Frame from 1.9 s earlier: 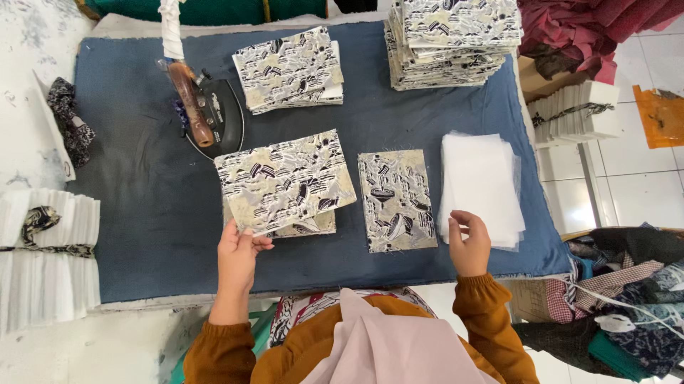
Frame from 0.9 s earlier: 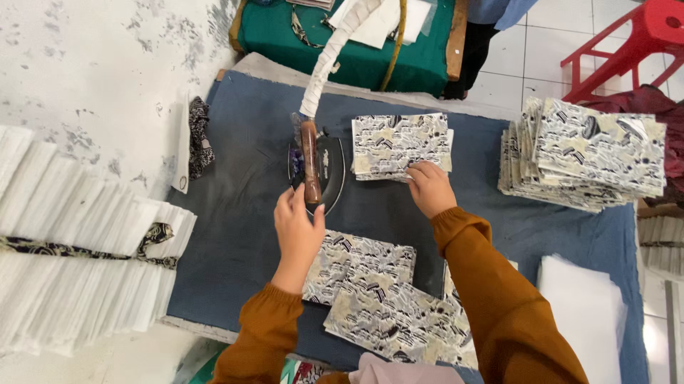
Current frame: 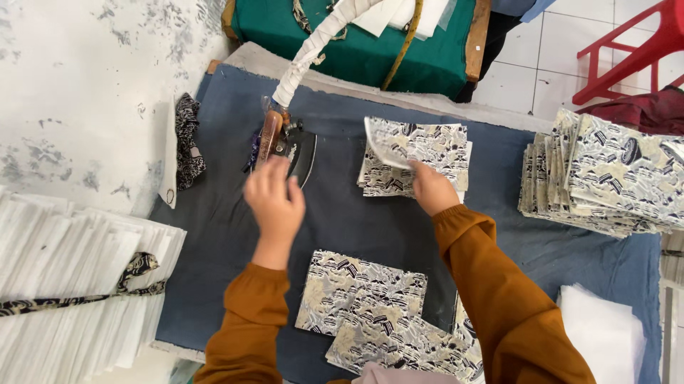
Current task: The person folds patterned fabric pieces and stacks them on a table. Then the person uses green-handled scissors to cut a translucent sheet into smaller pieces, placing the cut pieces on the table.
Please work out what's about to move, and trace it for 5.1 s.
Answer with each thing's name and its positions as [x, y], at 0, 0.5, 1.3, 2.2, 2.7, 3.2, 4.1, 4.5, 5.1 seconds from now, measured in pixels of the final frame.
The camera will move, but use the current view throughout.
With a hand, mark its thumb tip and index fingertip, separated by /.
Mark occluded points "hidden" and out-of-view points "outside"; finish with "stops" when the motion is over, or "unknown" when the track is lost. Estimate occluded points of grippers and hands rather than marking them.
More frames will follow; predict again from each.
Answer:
patterned fabric piece with white backing: [404, 147] [592, 135] [475, 249] [463, 247] [463, 247] [463, 247] [466, 243] [450, 299] [450, 349]
patterned fabric piece with white backing: [433, 155] [409, 168] [412, 165] [433, 141] [420, 161] stops
left hand: [293, 178]/[285, 159] [368, 192]/[363, 180] [383, 178]/[370, 177] [383, 148]/[373, 147] [375, 161]/[364, 153] [375, 158]/[366, 145] [421, 228]/[409, 196] [394, 271]/[389, 245] [392, 317]/[383, 315]
right hand: [417, 178]/[412, 162] [600, 199]/[603, 185] [445, 217]/[455, 201] [476, 172]/[471, 164] [470, 190]/[464, 180] [481, 195]/[474, 182] [528, 259]/[536, 246] [510, 317]/[527, 298] [518, 357]/[513, 340]

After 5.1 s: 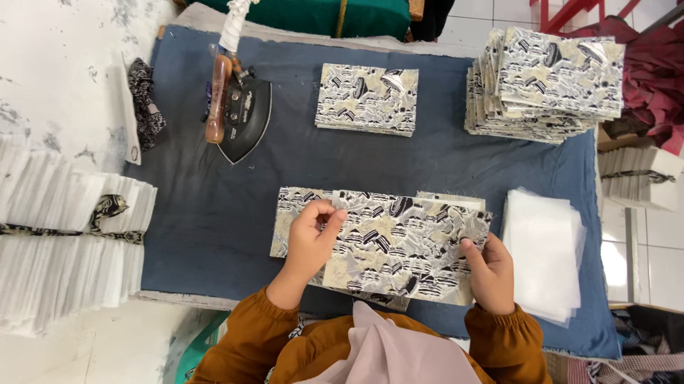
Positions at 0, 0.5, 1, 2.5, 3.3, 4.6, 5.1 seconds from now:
patterned fabric piece with white backing: [369, 300] [369, 300] [369, 300] [369, 300] [369, 300] [369, 300] [369, 265]
patterned fabric piece with white backing: [404, 245] [397, 256] [388, 252] [373, 100] [372, 95] stops
left hand: [344, 215]/[336, 216] [335, 222]/[326, 226] [330, 215]/[321, 212] [332, 84]/[326, 82] [332, 83]/[320, 78] [308, 118]/[309, 102] [311, 253]/[304, 249]
right hand: [467, 243]/[462, 232] [460, 249]/[466, 260] [451, 246]/[465, 241] [415, 104]/[428, 100] [408, 96]/[420, 79] [393, 137]/[399, 100] [429, 289]/[436, 287]

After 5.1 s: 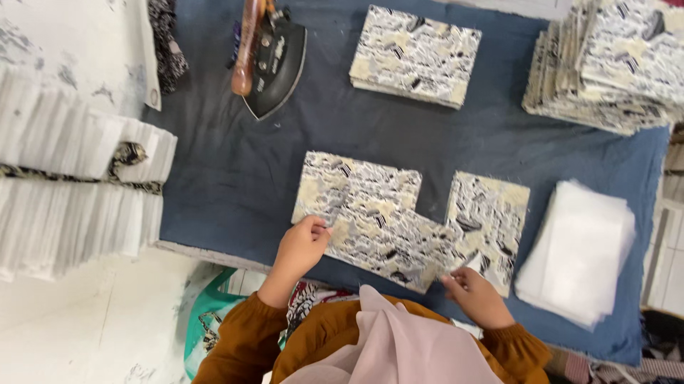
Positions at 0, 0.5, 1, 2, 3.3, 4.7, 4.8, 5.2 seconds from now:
patterned fabric piece with white backing: [385, 241] [394, 249] [580, 163] [577, 213] stops
patterned fabric piece with white backing: [353, 188] [353, 188] [353, 188] [365, 202] [366, 205] [364, 195] stops
left hand: [330, 230]/[323, 224] [339, 251]/[335, 250] [310, 255]/[311, 247] [300, 208]/[297, 197] [316, 193]/[308, 191] [286, 214]/[294, 213] [285, 217]/[293, 214] [294, 222]/[302, 215]
right hand: [446, 279]/[452, 276] [440, 277]/[437, 276] [612, 217]/[621, 212] [414, 227]/[430, 211] [415, 221]/[421, 216] [374, 232]/[377, 229] [378, 227]/[383, 225] [365, 247]/[361, 234]

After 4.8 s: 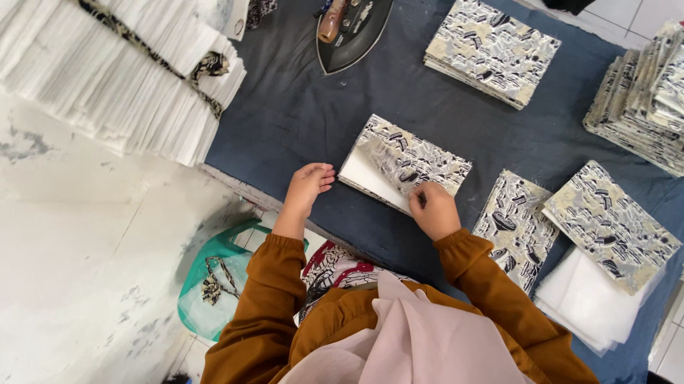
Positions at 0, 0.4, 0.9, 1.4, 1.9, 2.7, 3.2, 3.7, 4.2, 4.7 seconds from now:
left hand: [324, 165]/[331, 166] [332, 172]/[340, 169] [343, 160]/[341, 161] [351, 158]/[344, 164] [358, 149]/[349, 151] [407, 175]/[405, 145] [388, 161]/[382, 131] [390, 161]/[383, 131] [389, 158]/[383, 130] [369, 158]/[382, 125]
right hand: [411, 195]/[417, 194] [396, 209]/[396, 194] [408, 190]/[412, 187] [422, 191]/[430, 186] [382, 220]/[382, 192] [413, 202]/[416, 177] [455, 184]/[464, 177] [443, 192]/[451, 191] [447, 176]/[452, 176] [439, 190]/[458, 185]

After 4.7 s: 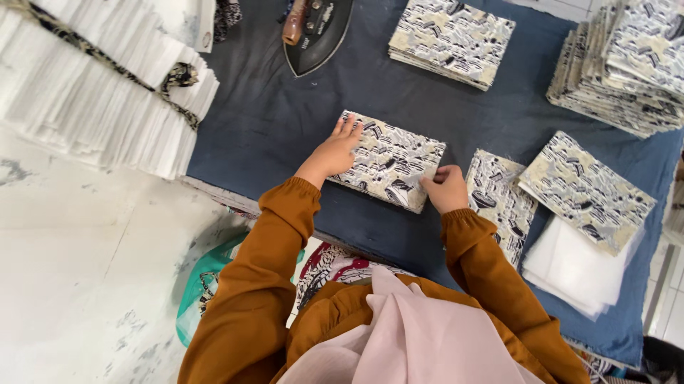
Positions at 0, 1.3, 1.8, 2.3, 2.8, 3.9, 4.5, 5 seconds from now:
patterned fabric piece with white backing: [386, 161] [381, 160] [386, 160] [386, 169] [385, 164] [461, 42] [462, 37] [453, 23]
left hand: [350, 155]/[360, 121] [325, 144]/[323, 158] [337, 161]/[322, 159] [345, 167]/[328, 159] [344, 160]/[333, 155] [416, 28]/[410, 32] [417, 26]/[406, 26] [395, 31]/[380, 12]
right hand: [423, 179]/[440, 172] [368, 196]/[374, 175] [380, 193]/[391, 172] [427, 188]/[439, 186] [431, 183]/[430, 186] [505, 61]/[503, 68] [508, 56]/[510, 64] [499, 49]/[538, 24]

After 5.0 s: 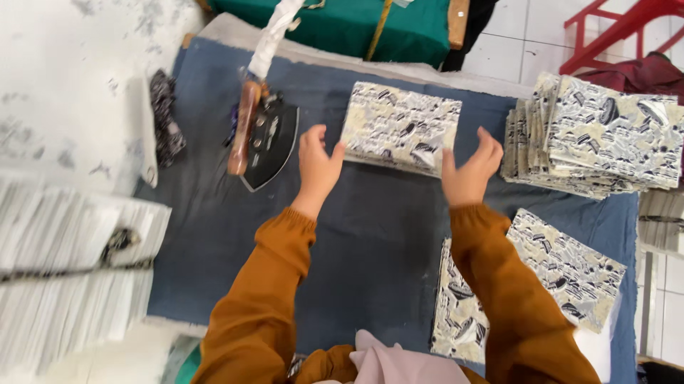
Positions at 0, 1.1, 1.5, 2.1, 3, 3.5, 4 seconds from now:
green-handled scissors: hidden hidden hidden hidden hidden [188, 344] outside
dark patterned cloth pouch: hidden [245, 289] [245, 289] [245, 289] [186, 324] [130, 352] [130, 352]
left hand: [342, 143]/[324, 127] outside outside [127, 344]/[120, 341] [175, 356]/[185, 346] outside/[210, 375] outside/[140, 357]
right hand: [448, 151]/[481, 131] [308, 322]/[302, 310] [90, 290]/[81, 278] outside [93, 360]/[95, 356] [188, 322]/[191, 348] outside

